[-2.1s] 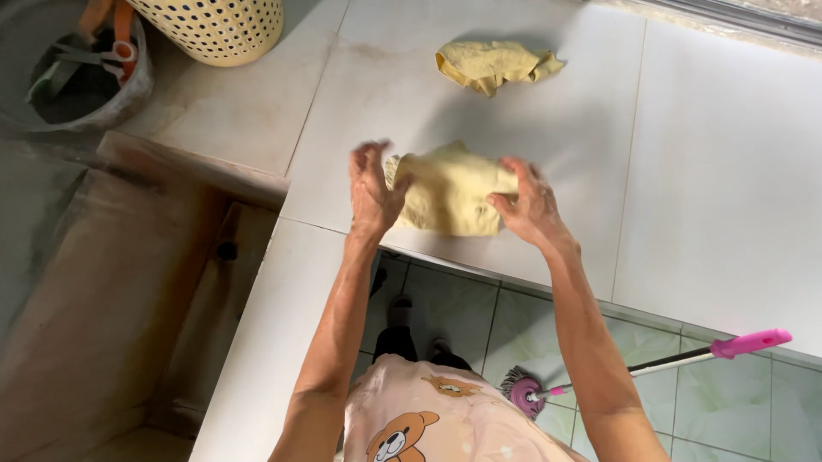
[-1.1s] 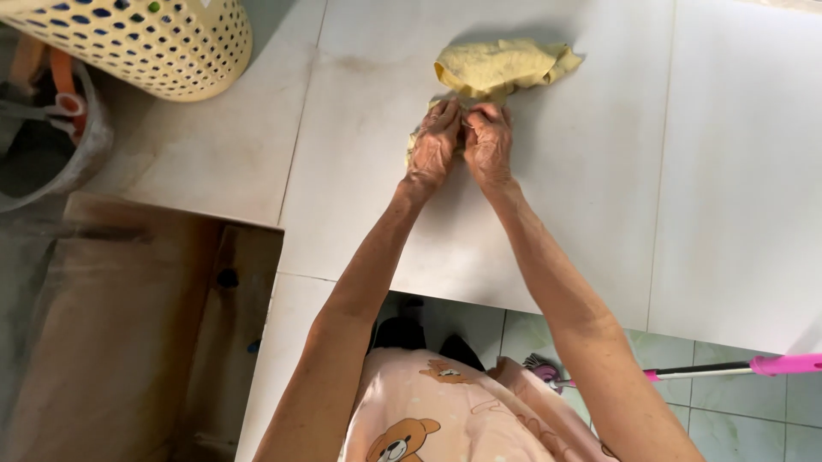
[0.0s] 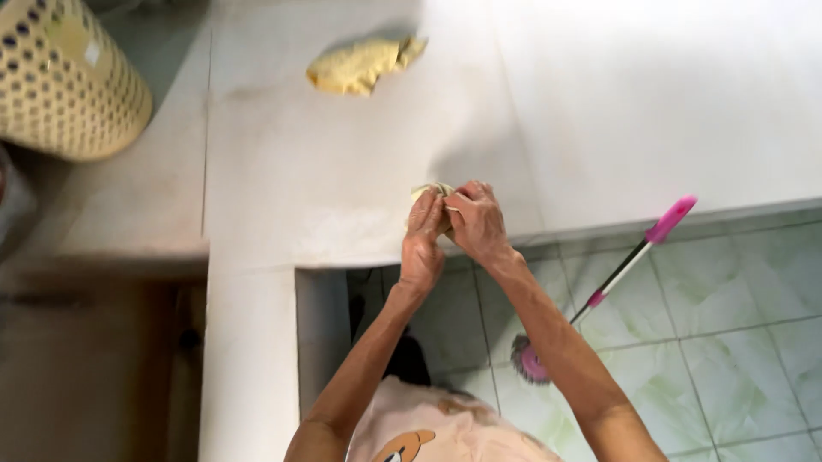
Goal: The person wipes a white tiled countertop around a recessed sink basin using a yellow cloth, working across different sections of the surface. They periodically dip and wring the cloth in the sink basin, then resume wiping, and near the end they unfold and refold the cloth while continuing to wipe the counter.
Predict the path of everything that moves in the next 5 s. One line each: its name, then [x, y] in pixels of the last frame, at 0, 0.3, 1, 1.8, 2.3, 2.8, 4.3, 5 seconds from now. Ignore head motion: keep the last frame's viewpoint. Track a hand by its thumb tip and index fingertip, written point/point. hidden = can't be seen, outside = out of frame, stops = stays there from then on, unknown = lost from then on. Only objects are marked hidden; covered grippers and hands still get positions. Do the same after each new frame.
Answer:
yellow cloth: [439, 201] [475, 154] outside outside [501, 145] [490, 153] [451, 146] [428, 143]
yellow cloth: [363, 64] [363, 64] [363, 64] [363, 64] [363, 64] [363, 64] [403, 111] [409, 126]
left hand: [429, 232]/[440, 197] [474, 197]/[482, 160] [466, 5]/outside [467, 38]/[466, 6] [502, 184]/[500, 155] [478, 170]/[485, 155] [444, 153]/[440, 145] [403, 98]/[384, 71]
right hand: [448, 212]/[446, 210] [493, 177]/[494, 159] outside [480, 18]/[476, 1] [511, 168]/[509, 153] [495, 168]/[493, 161] [455, 152]/[450, 144] [438, 157]/[439, 148]

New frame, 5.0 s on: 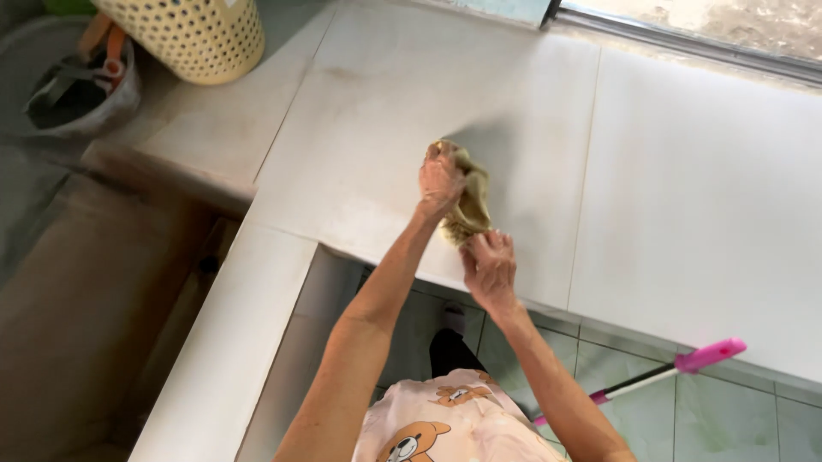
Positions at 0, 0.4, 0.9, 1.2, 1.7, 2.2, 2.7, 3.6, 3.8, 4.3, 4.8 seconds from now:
yellow cloth: [462, 231] [463, 189] [436, 233] [334, 206] [278, 211] [243, 196] [135, 402] [237, 337] [299, 242] [323, 204] [291, 81]
yellow cloth: [465, 186] [607, 134] stops
left hand: [463, 171]/[456, 140] [550, 147]/[542, 100] [421, 250]/[424, 234] [329, 211]/[326, 204] [276, 219]/[274, 214] [248, 206]/[245, 204] [141, 396]/[143, 386] [236, 343]/[234, 325] [293, 250]/[285, 236] [312, 220]/[312, 198] [289, 91]/[285, 80]
right hand: [467, 247]/[471, 240] [495, 211]/[486, 198] [443, 246]/[433, 237] [340, 212]/[333, 204] [286, 212]/[279, 204] [259, 202]/[258, 198] [163, 378]/[147, 378] [252, 325]/[246, 326] [302, 241]/[296, 240] [329, 218]/[323, 211] [290, 94]/[292, 86]

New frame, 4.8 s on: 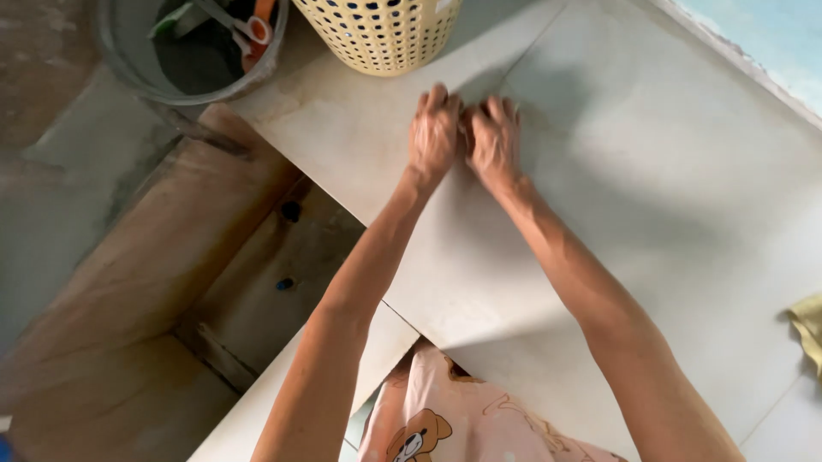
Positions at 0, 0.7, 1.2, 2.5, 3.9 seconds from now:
yellow cloth: [464, 118] [444, 243] [456, 336] [588, 65] [616, 460]
left hand: [454, 124]/[456, 111] [436, 237]/[442, 231] [446, 335]/[450, 324] [574, 68]/[582, 56] [618, 422]/[614, 421]
right hand: [457, 135]/[463, 128] [458, 248]/[460, 247] [464, 352]/[461, 348] [592, 73]/[601, 62] outside/[632, 422]

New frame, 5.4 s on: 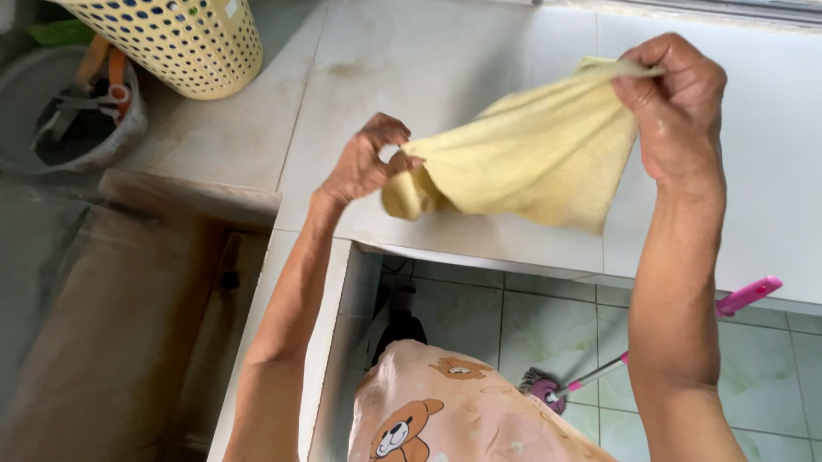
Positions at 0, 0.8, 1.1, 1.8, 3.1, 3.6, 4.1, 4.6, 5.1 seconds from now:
yellow cloth: [527, 154] [451, 190] [453, 184] [491, 176] [452, 292] [503, 243] [420, 243] [366, 230] [501, 185]
left hand: [421, 161]/[411, 149] [362, 231]/[366, 219] [366, 192]/[369, 180] [436, 147]/[433, 143] [440, 300]/[446, 290] [492, 262]/[502, 236] [409, 275]/[418, 259] [375, 254]/[373, 236] [471, 230]/[498, 209]
right hand: [622, 72]/[632, 72] [575, 244]/[568, 232] [554, 206]/[549, 199] [557, 190]/[559, 175] [466, 302]/[464, 294] [511, 266]/[516, 236] [422, 269]/[425, 247] [386, 248]/[380, 229] [505, 219]/[515, 199]

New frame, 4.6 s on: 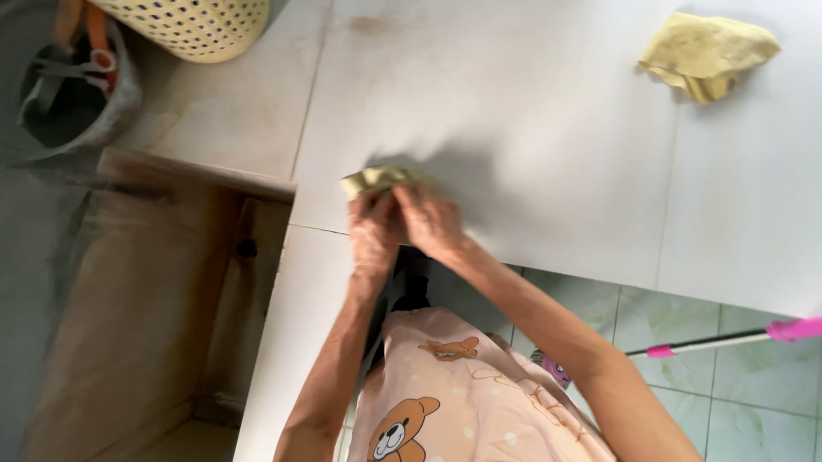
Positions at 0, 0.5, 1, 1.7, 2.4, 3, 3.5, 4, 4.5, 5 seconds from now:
yellow cloth: [383, 184] [539, 141] [492, 173] [515, 107] outside outside outside [536, 88] [507, 199] [593, 110]
left hand: [392, 210]/[390, 191] [499, 191]/[533, 169] [466, 141]/[453, 118] [494, 119]/[493, 98] outside outside outside [518, 103]/[526, 76] [497, 214]/[499, 191] [572, 138]/[583, 101]
right hand: [404, 204]/[398, 184] [539, 180]/[553, 158] [527, 148]/[543, 122] [506, 115]/[506, 102] outside outside outside [525, 115]/[527, 86] [505, 225]/[508, 207] [585, 150]/[587, 124]

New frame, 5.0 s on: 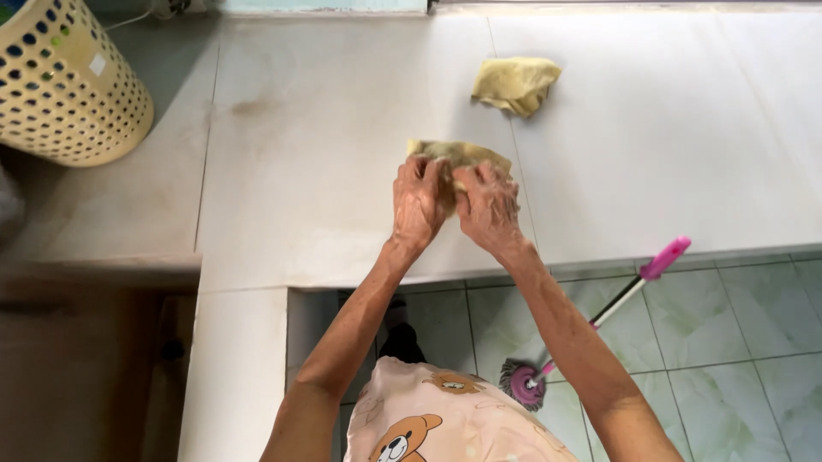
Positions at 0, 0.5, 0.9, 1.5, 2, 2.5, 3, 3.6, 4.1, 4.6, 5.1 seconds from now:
yellow cloth: [457, 167] [461, 136] [464, 29] outside [474, 116] [493, 226] [514, 177] [506, 27] outside [506, 139] [517, 237]
yellow cloth: [516, 85] [516, 85] [516, 85] [516, 85] [516, 85] [516, 85] [516, 85] [538, 18] outside [522, 24] [522, 24]
left hand: [450, 192]/[446, 162] [443, 150]/[442, 132] [449, 39]/[448, 25] [443, 7]/outside [459, 133]/[463, 120] [477, 246]/[482, 231] [501, 192]/[499, 185] [499, 42]/[497, 33] [491, 15]/[494, 1] [489, 155]/[494, 139] [499, 254]/[505, 239]
right hand: [463, 199]/[457, 178] [452, 142]/[455, 136] [457, 31]/[465, 32] outside/[458, 1] [470, 126]/[475, 125] [488, 241]/[495, 236] [504, 188]/[511, 185] [503, 31]/[511, 29] outside [501, 141]/[506, 144] [507, 248]/[516, 245]

